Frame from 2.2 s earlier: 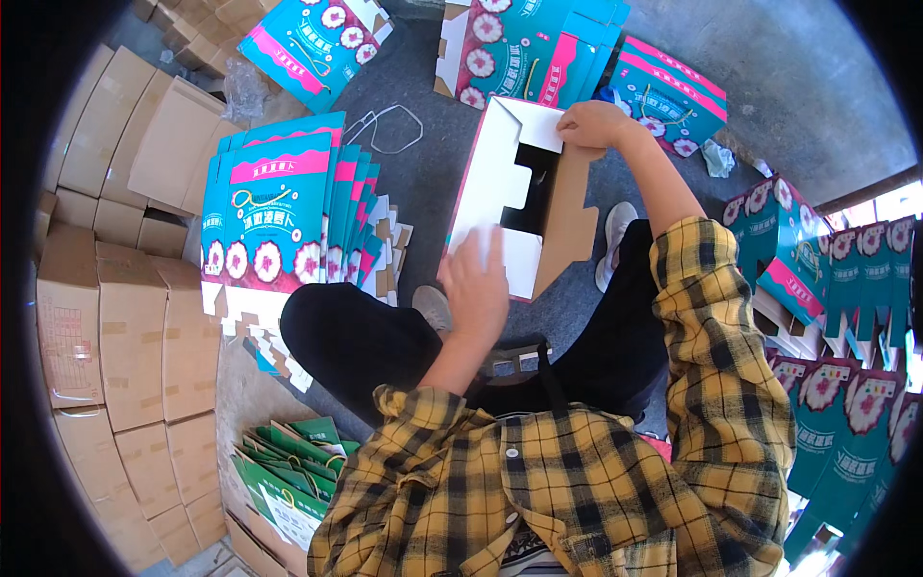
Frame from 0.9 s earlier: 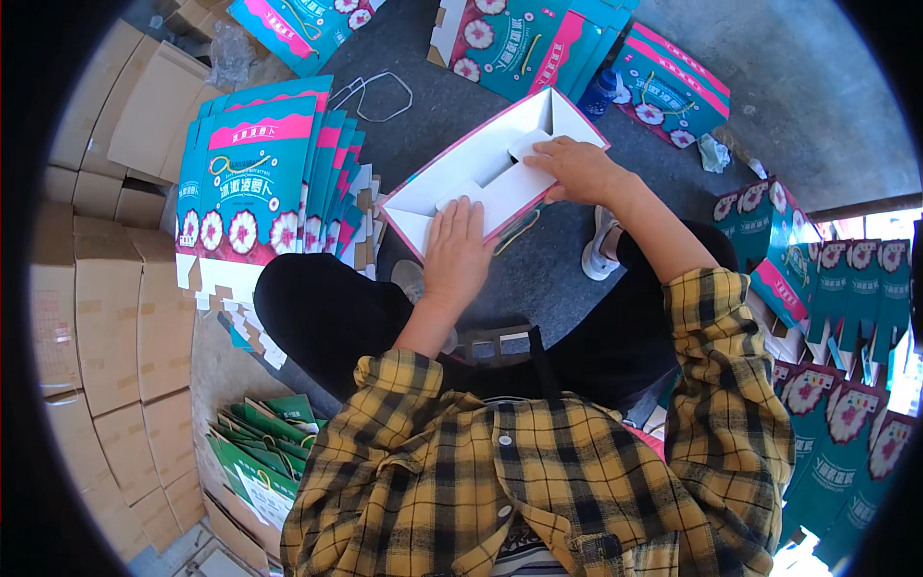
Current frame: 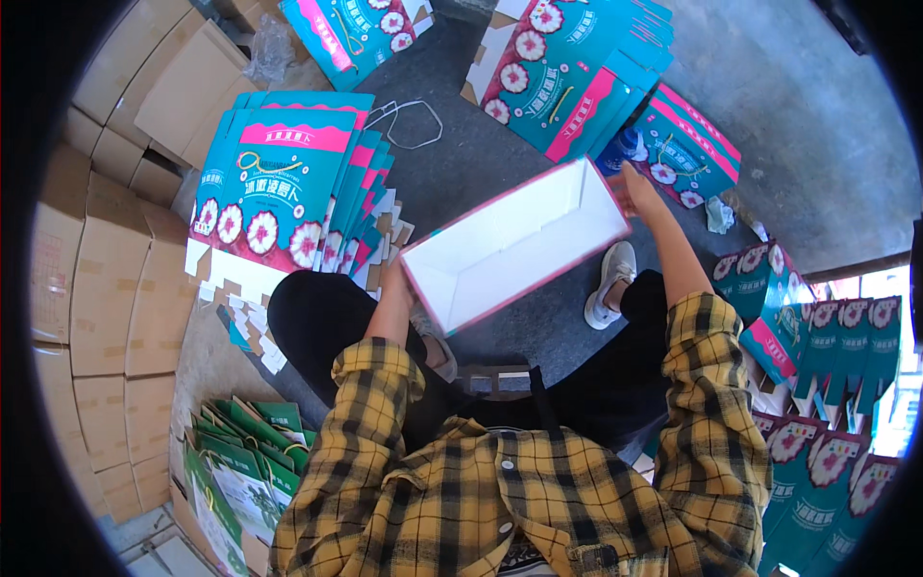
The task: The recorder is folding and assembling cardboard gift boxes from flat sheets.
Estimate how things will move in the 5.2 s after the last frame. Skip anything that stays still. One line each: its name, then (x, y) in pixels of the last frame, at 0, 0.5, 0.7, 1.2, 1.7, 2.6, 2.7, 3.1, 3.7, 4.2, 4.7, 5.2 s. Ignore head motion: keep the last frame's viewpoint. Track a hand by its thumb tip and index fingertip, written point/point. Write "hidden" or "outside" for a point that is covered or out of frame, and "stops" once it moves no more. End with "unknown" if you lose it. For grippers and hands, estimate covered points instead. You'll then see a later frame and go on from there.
teal and pink cardboard gift box: (515, 245) (550, 191) (544, 195) (559, 249) (565, 254) (562, 257) (566, 256) (573, 263) (574, 266) (573, 255) (566, 262) (564, 263)
left hand: (406, 236)/(429, 238) (438, 213)/(454, 202) (428, 219)/(447, 215) (482, 268)/(462, 240) (487, 248)/(468, 226) (526, 287)/(504, 261) (528, 282)/(506, 260) (510, 280)/(500, 270) (505, 287)/(499, 272) (522, 299)/(526, 261) (518, 297)/(477, 259) (521, 289)/(498, 280)
right hand: (621, 158)/(604, 182) (673, 164)/(644, 167) (662, 177)/(639, 184) (646, 222)/(638, 220) (631, 204)/(656, 187) (628, 244)/(630, 248) (624, 236)/(631, 233) (633, 192)/(638, 205) (622, 253)/(616, 204) (634, 236)/(639, 201) (623, 258)/(639, 259) (616, 283)/(614, 250)

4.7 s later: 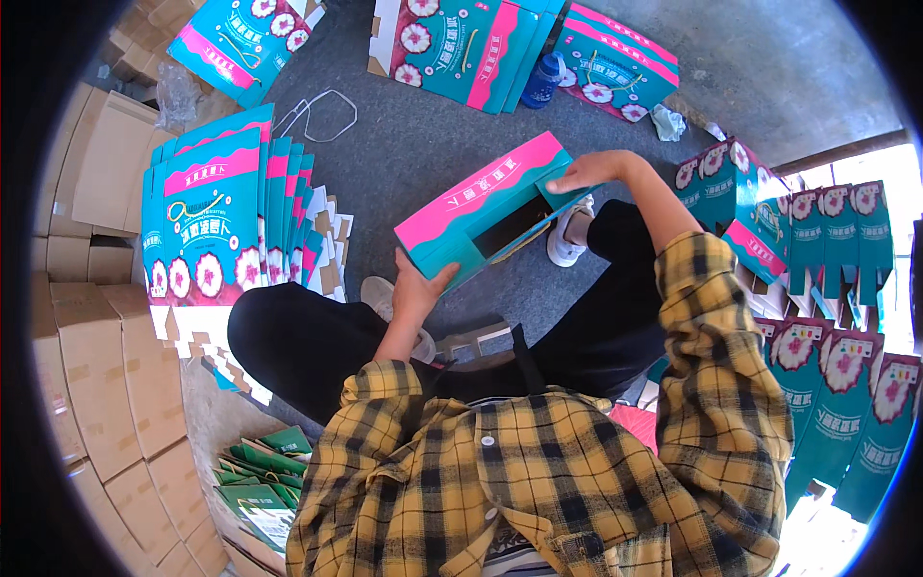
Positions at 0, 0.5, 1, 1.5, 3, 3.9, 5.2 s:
teal and pink cardboard gift box: (493, 211) (492, 212) (499, 214) (548, 165) (772, 211) (824, 227) (784, 230)
teal and pink cardboard gift box: (202, 234) (202, 234) (202, 234) (202, 234) (202, 234) (202, 234) (217, 253)
left hand: (455, 264)/(402, 238) (455, 254)/(432, 251) (438, 246)/(429, 254) (487, 225)/(479, 226) (665, 210)/(671, 176) (382, 229)/(366, 163) (262, 330)/(269, 332)
right hand: (552, 188)/(572, 183) (553, 217)/(542, 182) (545, 180)/(574, 134) (616, 134)/(643, 97) (758, 216)/(785, 201) (879, 224)/(889, 214) (528, 155)/(512, 136)

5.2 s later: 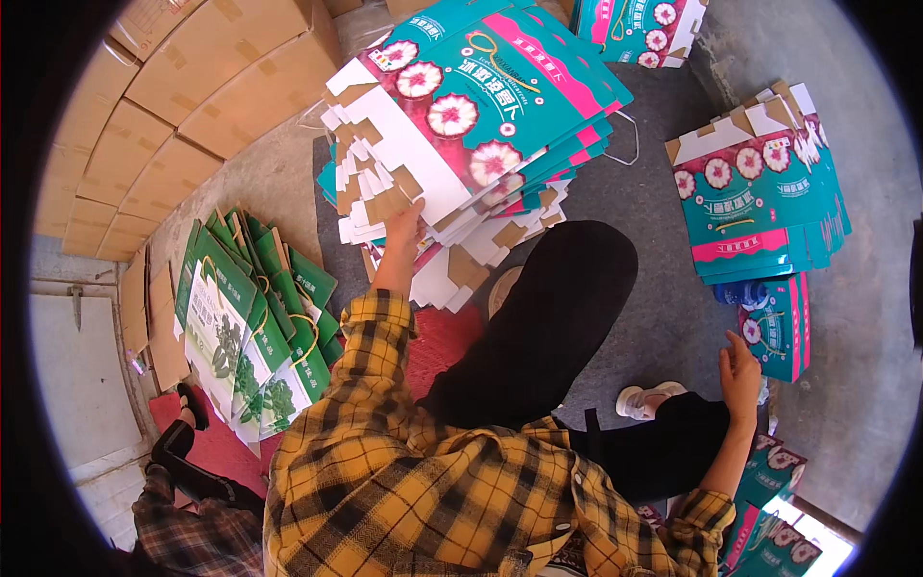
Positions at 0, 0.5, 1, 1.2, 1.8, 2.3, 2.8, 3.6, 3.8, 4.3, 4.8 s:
teal and pink cardboard gift box: (469, 108) (481, 93) (531, 124) (532, 130) (710, 284) (692, 325) (687, 338) (688, 320) (688, 324) (700, 331) (699, 345)
left hand: (422, 197)/(422, 203) (478, 170)/(480, 161) (647, 238)/(643, 214) (663, 269)/(657, 241) (675, 342)/(662, 232) (641, 347)/(670, 293) (705, 314)/(725, 228) (648, 325)/(639, 314) (649, 327)/(645, 316) (623, 347)/(674, 336) (625, 382)/(676, 358)
right hand: (728, 349)/(732, 330) (719, 347)/(722, 331) (553, 183)/(591, 151) (612, 167)/(623, 166) (749, 313)/(738, 302) (710, 343)/(698, 340) (727, 357)/(728, 350) (750, 322)/(772, 309) (691, 327)/(732, 304) (739, 312)/(747, 294) (744, 305)/(750, 292)

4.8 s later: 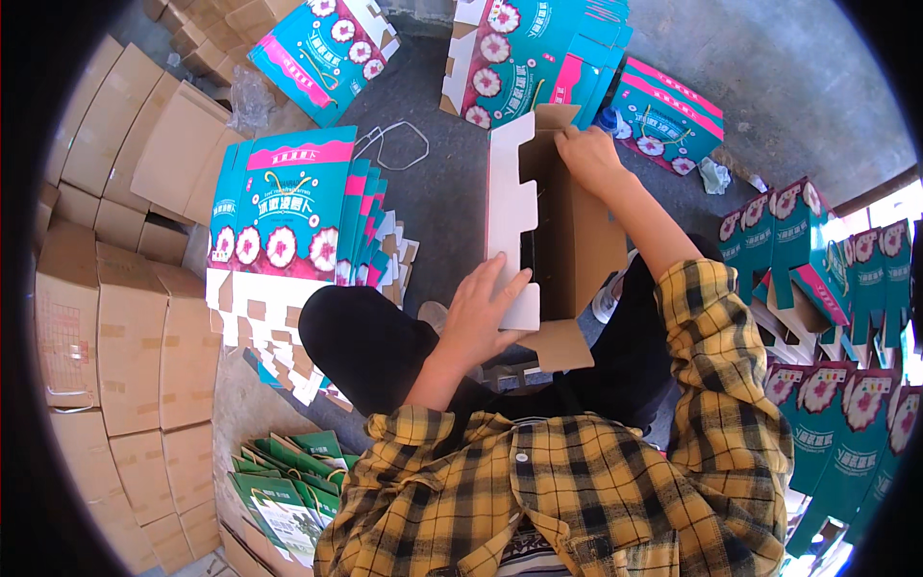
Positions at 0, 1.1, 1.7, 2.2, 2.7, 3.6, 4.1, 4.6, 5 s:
teal and pink cardboard gift box: (551, 231) (550, 222) (540, 231) (548, 236) (547, 236) (553, 252) (509, 210) (536, 252) (536, 257)
left hand: (521, 323)/(528, 268) (566, 312)/(557, 275) (544, 307)/(532, 288) (558, 314)/(549, 277) (557, 318)/(548, 281) (458, 288)/(470, 285) (412, 282)/(426, 272) (453, 281)/(436, 262) (452, 271)/(434, 256)
right hand: (571, 152)/(565, 137) (578, 157)/(582, 141) (607, 144)/(608, 166) (578, 223)/(564, 199) (578, 228)/(569, 202) (613, 142)/(604, 161) (614, 169)/(604, 176) (623, 205)/(608, 190) (588, 189)/(604, 176)

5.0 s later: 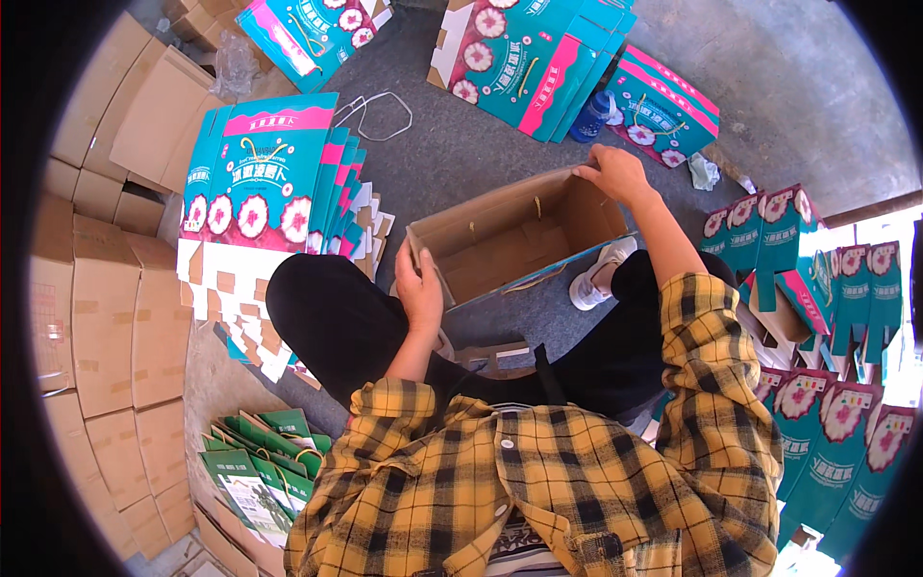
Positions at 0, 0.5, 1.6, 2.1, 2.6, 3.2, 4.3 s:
left hand: (428, 247)/(410, 231) (477, 265)/(449, 253) (441, 279)/(440, 260) (442, 275)/(438, 257) (450, 275)/(445, 265) (465, 277)/(424, 242) (463, 279)/(420, 248)
right hand: (576, 172)/(594, 160) (568, 168)/(581, 159) (578, 203)/(585, 162) (589, 218)/(586, 180) (590, 227)/(573, 184) (558, 232)/(543, 193) (580, 233)/(600, 219)

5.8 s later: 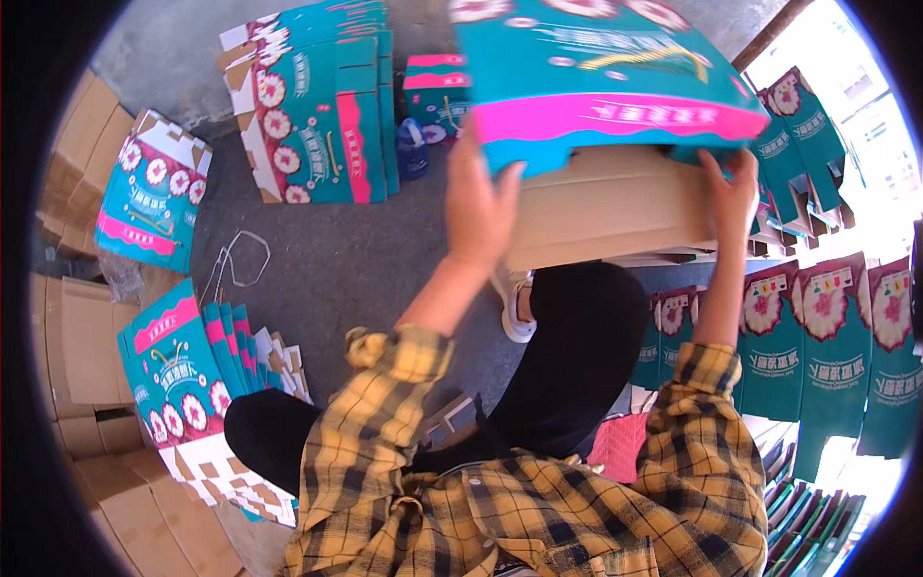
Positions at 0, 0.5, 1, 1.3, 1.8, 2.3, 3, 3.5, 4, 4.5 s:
teal and pink cardboard gift box: (606, 123) (690, 129) (720, 126) (709, 119) (716, 136) (727, 134) stops
teal and pink cardboard gift box: (176, 382) (176, 382) (176, 382) (176, 382) (176, 382) (176, 382) (187, 400) (210, 424) (328, 274) (320, 283)
left hand: (520, 164)/(478, 118) (639, 177)/(643, 128) (547, 256)/(556, 200) (310, 367)/(288, 329) (260, 478)/(246, 464) (286, 451)/(271, 454) (238, 433)/(216, 423) (278, 471)/(254, 452) (255, 401)/(235, 383) (167, 312)/(144, 290)
right hand: (705, 150)/(737, 148) (761, 184)/(790, 186) (711, 137)/(720, 108) (713, 129)/(720, 102) (649, 123)/(644, 99) (468, 259)/(443, 243) (477, 256)/(459, 238) (343, 370)/(276, 335) (394, 256)/(393, 247) (425, 248)/(422, 241)

